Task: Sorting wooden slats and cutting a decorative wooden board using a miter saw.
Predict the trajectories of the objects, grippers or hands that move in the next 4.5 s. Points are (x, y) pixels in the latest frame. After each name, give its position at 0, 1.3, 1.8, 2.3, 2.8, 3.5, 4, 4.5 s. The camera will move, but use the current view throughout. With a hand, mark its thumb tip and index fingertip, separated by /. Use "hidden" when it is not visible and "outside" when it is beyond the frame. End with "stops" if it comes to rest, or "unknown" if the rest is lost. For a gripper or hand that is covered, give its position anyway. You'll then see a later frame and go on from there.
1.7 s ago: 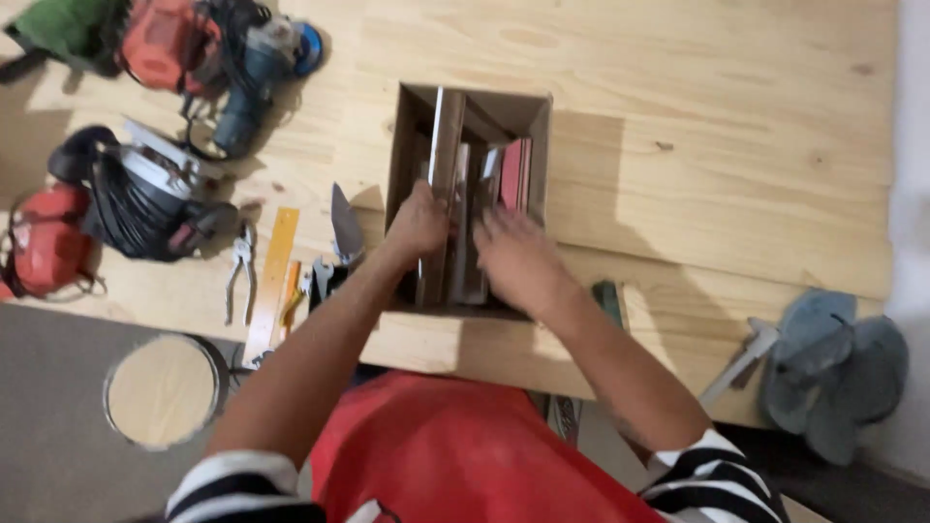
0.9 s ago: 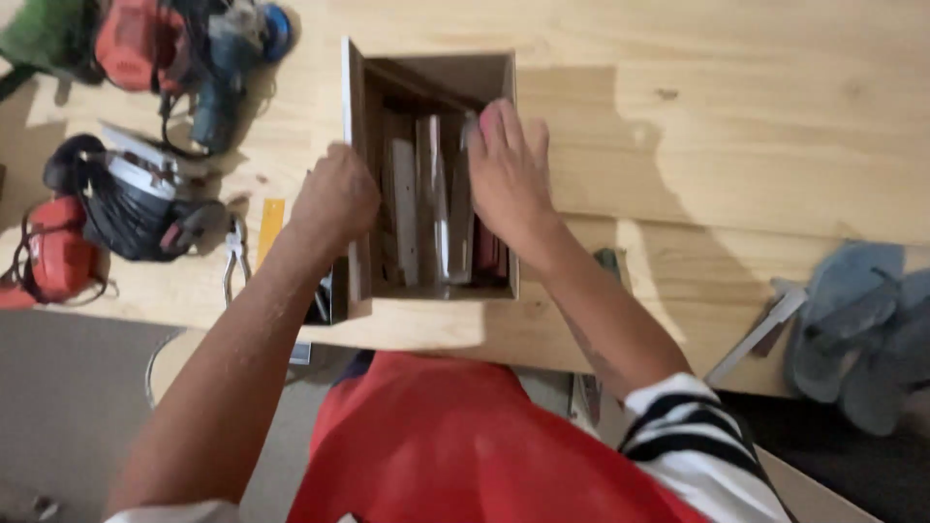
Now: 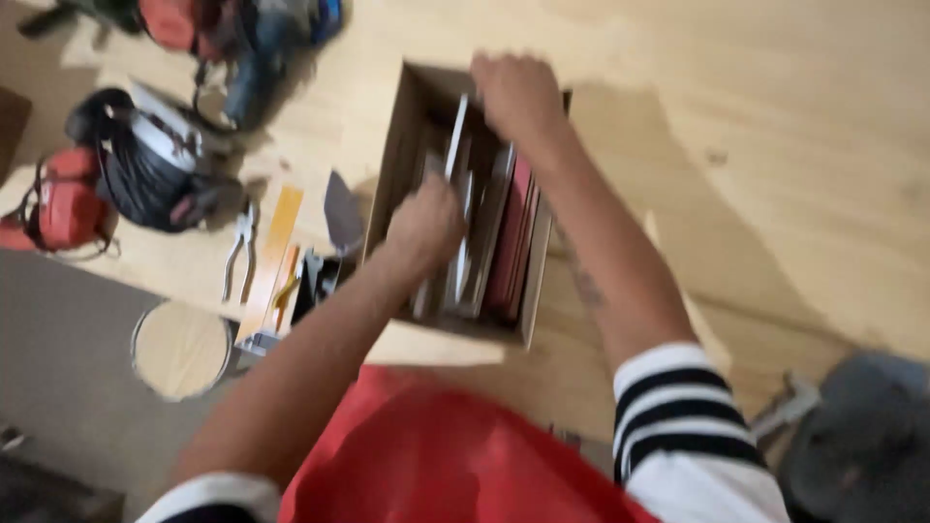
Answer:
white-edged wooden slat: (450, 174) (475, 187) (356, 240) hidden hidden hidden hidden hidden
left hand: (451, 201)/(448, 173) (399, 284)/(435, 239) (263, 460)/(251, 425) outside outside outside outside outside
right hand: (492, 64)/(489, 57) (479, 64)/(504, 68) (336, 277)/(334, 262) unknown

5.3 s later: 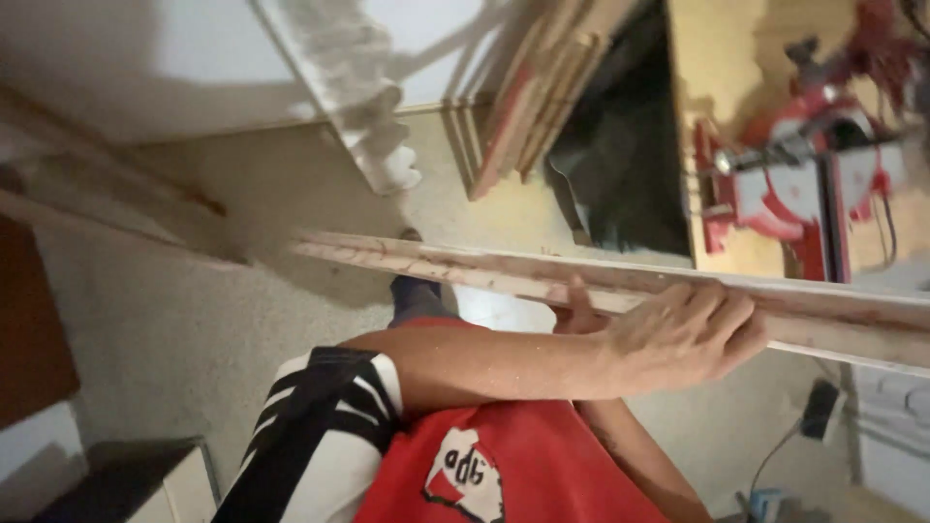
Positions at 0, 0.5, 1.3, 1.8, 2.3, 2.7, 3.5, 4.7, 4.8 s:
white wooden molding: (639, 291) (815, 461) (871, 277) outside outside outside (919, 191) (854, 182) (851, 183)
red miter saw: (814, 160) (814, 160) (814, 160) (814, 160) (814, 160) (814, 160) (814, 160) outside (928, 155)
left hand: (750, 328)/(749, 316) (560, 390)/(587, 333) (691, 279)/(700, 244) (729, 220)/(740, 192) (724, 207)/(723, 169) (759, 209)/(752, 178) (747, 204)/(746, 188) (755, 176)/(727, 179) (754, 177)/(725, 178)
right hand: (575, 309)/(576, 294) (851, 465)/(832, 445) (900, 270)/(890, 273) (915, 178)/(901, 185) outside/(929, 183) (904, 245)/(897, 252) outside outside outside

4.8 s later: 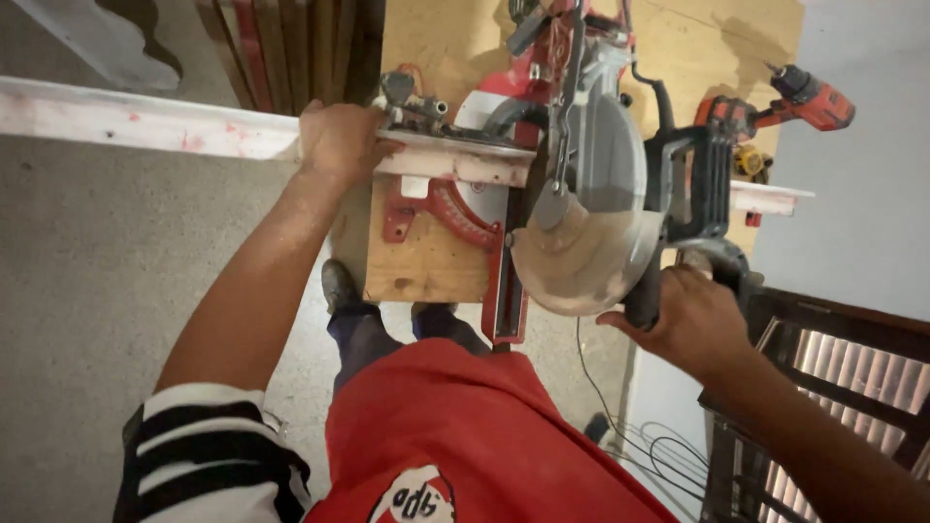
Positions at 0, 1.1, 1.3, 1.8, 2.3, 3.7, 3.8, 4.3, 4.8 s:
white wooden molding: (404, 154) (359, 267) (399, 349) (581, 335) (521, 293) (492, 294) (548, 288) (550, 295) (494, 191)
white molding offcut: hidden (735, 216) (641, 182) (543, 274) (502, 265) hidden hidden hidden hidden
red miter saw: (581, 174) (644, 224) stops
left hand: (402, 145)/(375, 138) (380, 267)/(362, 257) (442, 349)/(444, 333) (626, 314)/(627, 311) (610, 275)/(610, 274) (573, 280)/(572, 268) (590, 288)/(598, 276) (342, 258)/(312, 239) (269, 165)/(276, 175)
right hand: (598, 322)/(654, 292) (842, 225)/(833, 230) (706, 200)/(687, 203) (622, 285)/(631, 273) (561, 295)/(560, 284) (598, 311)/(597, 301) (650, 316)/(659, 310) (682, 310)/(685, 302) (672, 213)/(670, 217)

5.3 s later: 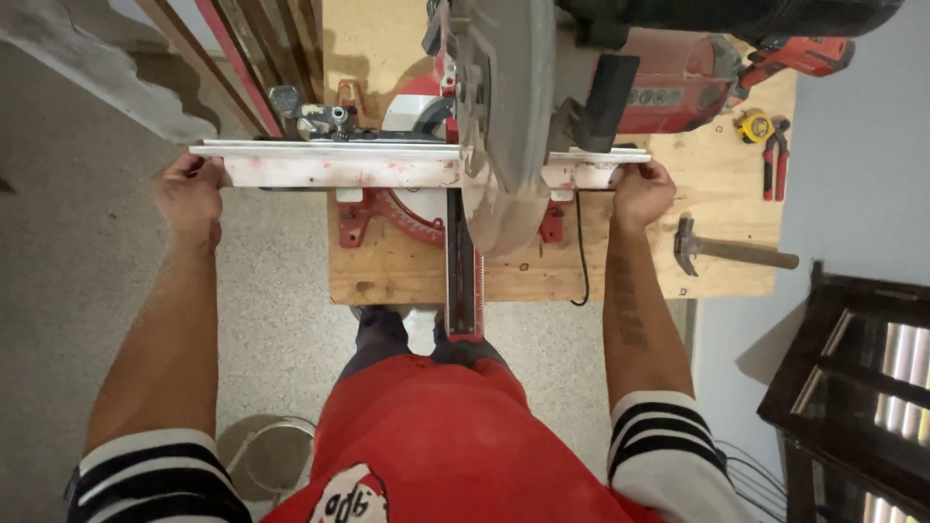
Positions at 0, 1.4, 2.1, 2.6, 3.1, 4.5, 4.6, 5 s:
white wooden molding: (421, 166) (350, 162) (323, 166) (314, 164) (305, 158) (301, 167) (301, 161) (290, 157)
red miter saw: (509, 109) (518, 107) (435, 163) (442, 152) (434, 144) (458, 166) (455, 164) (321, 184)
left hand: (213, 160)/(215, 152) (383, 154)/(384, 147) (378, 162)/(391, 144) (380, 155)/(377, 152) (372, 146)/(372, 147) (368, 144)/(378, 143) (367, 147)/(378, 146) (378, 151)/(385, 145)
right hand: (630, 161)/(631, 158) (648, 61)/(647, 70) (525, 266)/(579, 224) (534, 268)/(606, 246) (546, 266)/(599, 255) (497, 281)/(551, 271) (487, 285)/(547, 276) (512, 215)/(558, 133)

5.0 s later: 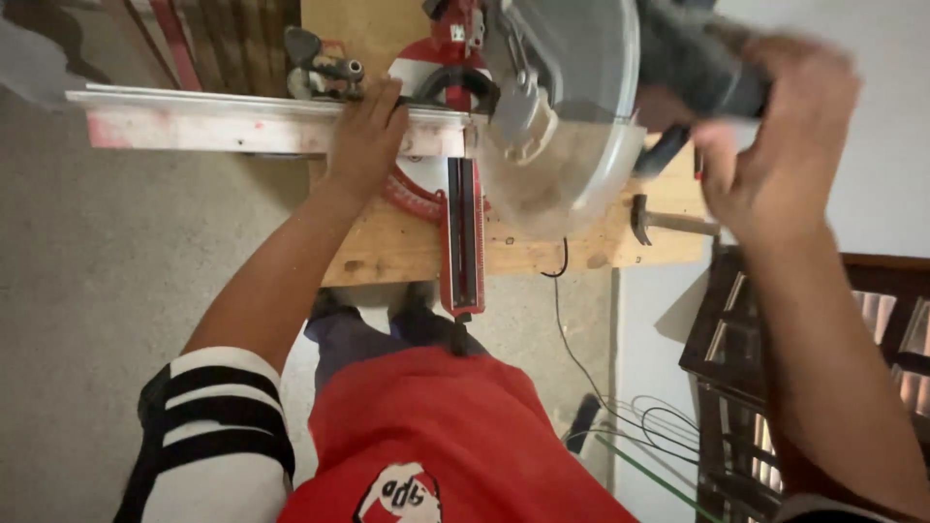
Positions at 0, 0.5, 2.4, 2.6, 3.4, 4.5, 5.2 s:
white wooden molding: (291, 126) (297, 136) (431, 140) (429, 130) (391, 127) (400, 129) (388, 166)
red miter saw: (552, 102) (565, 83) (565, 83) (580, 61) (527, 127) (558, 69) (543, 98)
left hand: (386, 123)/(398, 116) (220, 138)/(210, 90) (380, 127)/(394, 120) (393, 114)/(400, 108) (388, 97)/(394, 102) (411, 143)/(423, 126) (407, 147)/(405, 134)
right hand: (703, 138)/(688, 79) (613, 136)/(596, 127) (827, 140)/(814, 129) (756, 43)/outside (594, 250)/(633, 203) (703, 127)/(781, 22) (407, 228)/(403, 222)

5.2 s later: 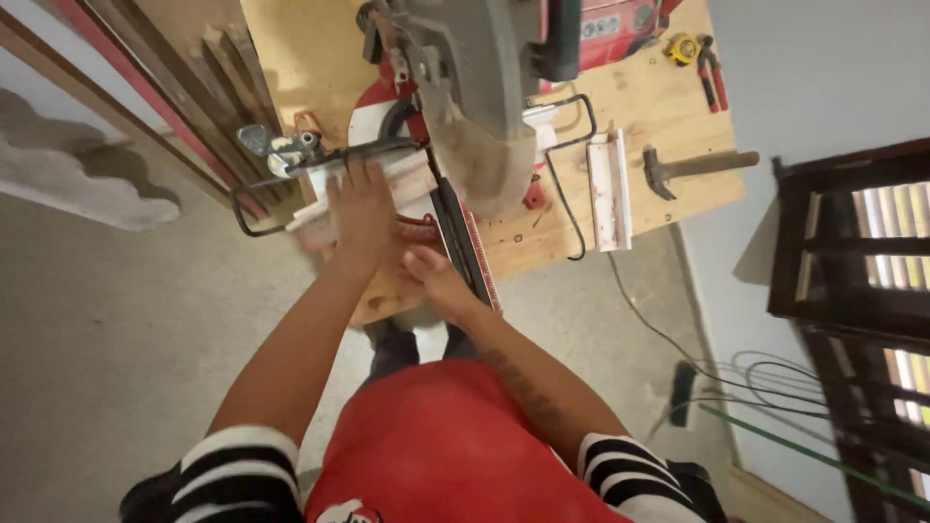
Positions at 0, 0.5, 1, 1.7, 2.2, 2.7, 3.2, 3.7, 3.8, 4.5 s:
white wooden molding: (366, 200) (417, 274) (413, 296) (580, 260) (582, 223) (521, 136) (536, 152) (568, 204) (562, 219) outside
pair of short white molding pieces: (609, 190) (609, 190) (609, 190) (609, 190) (625, 187) (656, 207) (546, 215) (555, 224) (550, 236) outside
pair of short white molding pieces: (539, 125) (539, 125) (539, 125) (539, 125) (539, 125) (554, 134) (566, 148) (596, 194) (588, 209) outside
left hand: (377, 179)/(372, 168) (412, 286)/(395, 296) (408, 303)/(391, 310) (562, 285)/(557, 271) (582, 238)/(552, 225) (530, 146)/(522, 120) (547, 160)/(520, 135) (588, 204)/(537, 178) (584, 219)/(528, 188) outside
right hand: (397, 251)/(400, 244) (412, 259)/(405, 302) (409, 283)/(418, 318) (603, 247)/(583, 278) (656, 173)/(677, 167) (686, 192)/(679, 185) (586, 189)/(558, 193) (582, 205)/(570, 194) (573, 219)/(562, 207) outside

